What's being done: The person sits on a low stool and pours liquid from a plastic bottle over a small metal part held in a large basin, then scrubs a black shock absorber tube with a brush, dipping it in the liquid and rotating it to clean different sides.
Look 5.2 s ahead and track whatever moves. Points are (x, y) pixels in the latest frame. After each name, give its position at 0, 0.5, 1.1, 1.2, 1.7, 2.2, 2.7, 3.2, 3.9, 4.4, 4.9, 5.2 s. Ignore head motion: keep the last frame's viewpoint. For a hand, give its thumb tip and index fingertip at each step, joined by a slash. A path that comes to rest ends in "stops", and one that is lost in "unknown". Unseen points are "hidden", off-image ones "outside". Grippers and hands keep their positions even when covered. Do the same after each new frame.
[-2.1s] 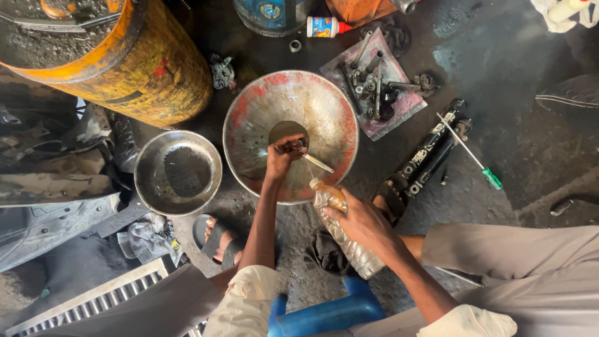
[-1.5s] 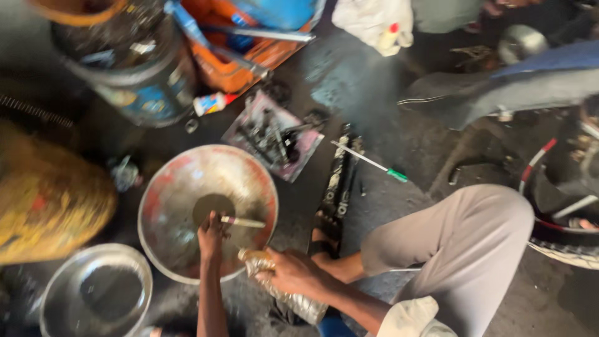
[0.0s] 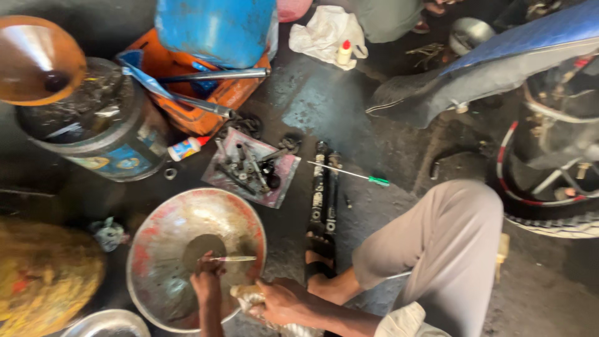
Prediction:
clear plastic bottle: (271, 314) (271, 316) (292, 316) (297, 304) (310, 297) (310, 295) (286, 305) (237, 296) (235, 304) (230, 291) (234, 285) (236, 291)
small dark metal part: (212, 263) (214, 264) (220, 254) (226, 248) (231, 242) (233, 242) (220, 254) (202, 264) (194, 268) (196, 265) (201, 260) (205, 264)
left hand: (211, 254)/(212, 247) (207, 253)/(211, 251) (213, 247)/(212, 240) (216, 243)/(217, 238) (224, 238)/(230, 228) (225, 237)/(232, 229) (221, 246)/(220, 236) (202, 240)/(208, 241) (185, 246)/(194, 249) (191, 237)/(199, 237) (194, 240)/(200, 234) (199, 244)/(206, 240)
right hand: (252, 314)/(257, 284) (253, 316)/(259, 286) (262, 309)/(248, 286) (270, 304)/(263, 279) (280, 291)/(283, 265) (279, 290)/(282, 260) (261, 300)/(251, 278) (243, 295)/(238, 291) (241, 306)/(239, 285) (237, 295)/(237, 277) (239, 281)/(234, 278) (244, 292)/(239, 281)

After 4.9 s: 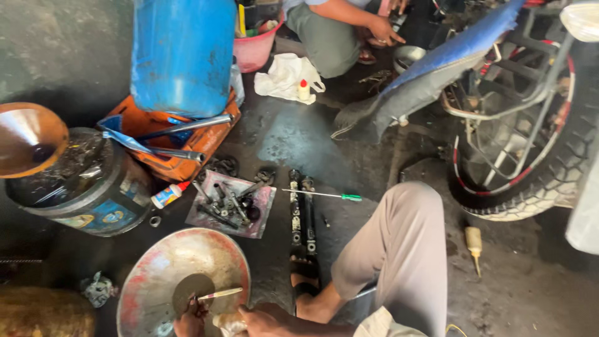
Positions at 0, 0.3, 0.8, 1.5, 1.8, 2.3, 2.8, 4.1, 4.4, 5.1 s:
clear plastic bottle: (234, 326) (236, 331) (281, 331) (313, 305) (317, 300) (317, 297) (320, 296) (321, 297) (319, 301) (320, 307)
small dark metal part: (197, 305) (202, 308) (214, 292) (225, 270) (229, 269) (231, 267) (235, 266) (233, 264) (232, 268) (222, 273)
left hand: (188, 285)/(194, 278) (194, 288)/(200, 283) (212, 283)/(209, 273) (221, 268)/(222, 257) (226, 266)/(224, 256) (235, 267)/(223, 258) (238, 271)/(219, 259) (237, 271)/(228, 257) (234, 273)/(225, 257) (218, 273)/(205, 269)
right hand: (238, 321)/(233, 319) (244, 331)/(238, 321) (255, 327)/(240, 314) (282, 307)/(281, 283) (286, 303)/(288, 278) (288, 300)/(289, 276) (290, 300)/(291, 269) (292, 300)/(291, 273) (290, 304)/(291, 280) (289, 309)/(293, 280)

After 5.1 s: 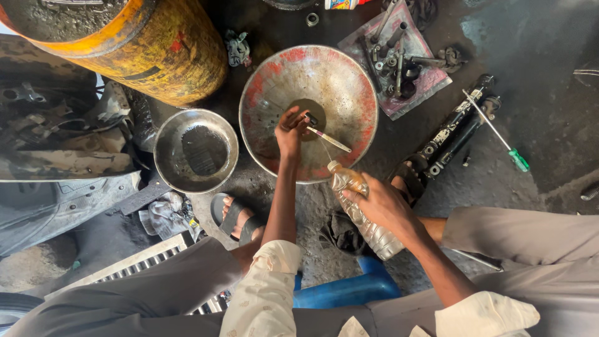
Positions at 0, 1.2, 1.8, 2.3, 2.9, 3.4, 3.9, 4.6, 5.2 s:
clear plastic bottle: (365, 212) (368, 210) (373, 206) (392, 220) (357, 208) (343, 201) (409, 206) (477, 200) (402, 170)
small dark metal part: (309, 119) (312, 125) (305, 123) (300, 107) (320, 89) hidden hidden hidden hidden
black shock absorber tube with worn white markings: (454, 120) (454, 120) (454, 120) (454, 120) (454, 120) (454, 120) (431, 124) (382, 125) (310, 150)
left hand: (306, 116)/(299, 104) (317, 126)/(314, 106) (311, 124)/(316, 105) (290, 112)/(287, 93) (329, 94)/(326, 78) (301, 94)/(298, 85) (399, 161)/(385, 146) (356, 163)/(355, 165) (321, 178)/(311, 164)
right hand: (343, 193)/(360, 175) (346, 192)/(360, 176) (354, 188)/(369, 164) (380, 211)/(396, 174) (346, 219)/(367, 185) (331, 215)/(356, 178) (398, 214)/(450, 183) (476, 211)/(499, 194) (396, 183)/(402, 144)

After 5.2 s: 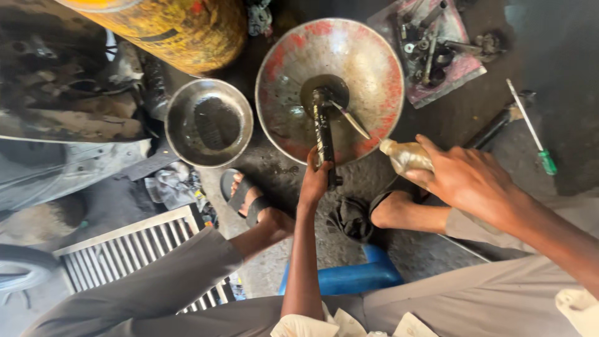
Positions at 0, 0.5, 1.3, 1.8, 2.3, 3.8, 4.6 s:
clear plastic bottle: (416, 163) (420, 165) (420, 163) (411, 168) (405, 170) (445, 135) (456, 130)
left hand: (330, 162)/(320, 147) (341, 170)/(323, 158) (336, 161)/(314, 164) (321, 155)/(316, 163) (308, 158)/(315, 166) (315, 154)/(314, 161) (334, 147)/(322, 158)
right hand: (409, 175)/(419, 135) (413, 173)/(423, 140) (413, 173)/(424, 148) (407, 184)/(417, 150) (403, 187)/(413, 153) (432, 139)/(453, 115) (381, 142)/(380, 137)

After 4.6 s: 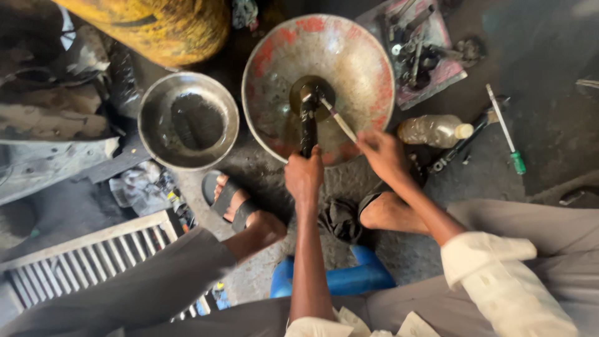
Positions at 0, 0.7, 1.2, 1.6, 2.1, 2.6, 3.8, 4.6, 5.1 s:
black shock absorber tube with worn white markings: (308, 126) (308, 137) (308, 139) (312, 134) (314, 132) (313, 134) (311, 136) (307, 136) (305, 135)
small brush with pale handle: (341, 122) (338, 113) (327, 118) (330, 101) (329, 100) (329, 99) (328, 109) (328, 96) (323, 98)
left hand: (317, 146)/(304, 158) (312, 167)/(293, 157) (310, 166)/(295, 149) (312, 163)/(299, 149) (315, 164)/(303, 149) (316, 164)/(302, 151) (315, 162)/(301, 152) (310, 165)/(296, 154) (305, 160)/(305, 170)
right hand: (363, 142)/(362, 137) (350, 121)/(346, 113) (336, 123)/(334, 118) (336, 110)/(336, 107) (334, 106)/(333, 100) (334, 109)/(335, 105) (333, 115)/(335, 115) (335, 101)/(333, 97) (329, 111)/(329, 104)

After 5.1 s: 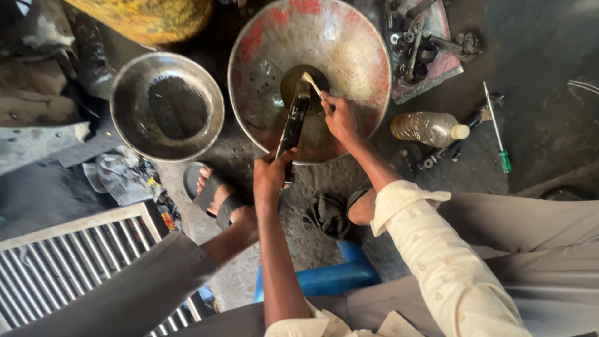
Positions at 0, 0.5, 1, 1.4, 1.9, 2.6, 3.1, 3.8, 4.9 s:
black shock absorber tube with worn white markings: (294, 124) (290, 131) (296, 125) (302, 114) (305, 114) (306, 111) (301, 113) (297, 116) (308, 117)
small brush with pale handle: (314, 87) (308, 92) (326, 90) (330, 84) (328, 84) (319, 105) (307, 128) (319, 115) (338, 99)
left hand: (294, 150)/(293, 161) (285, 149)/(288, 159) (296, 151)/(291, 158) (309, 147)/(292, 138) (313, 143)/(297, 141) (306, 145)/(288, 124) (296, 148)/(279, 131) (288, 144)/(273, 131) (303, 147)/(294, 135)
right hand: (320, 99)/(320, 92) (312, 101)/(312, 94) (333, 101)/(332, 99) (337, 98)/(335, 90) (331, 104)/(331, 93) (337, 118)/(334, 112) (328, 142)/(323, 137) (332, 124)/(330, 122) (350, 110)/(348, 102)

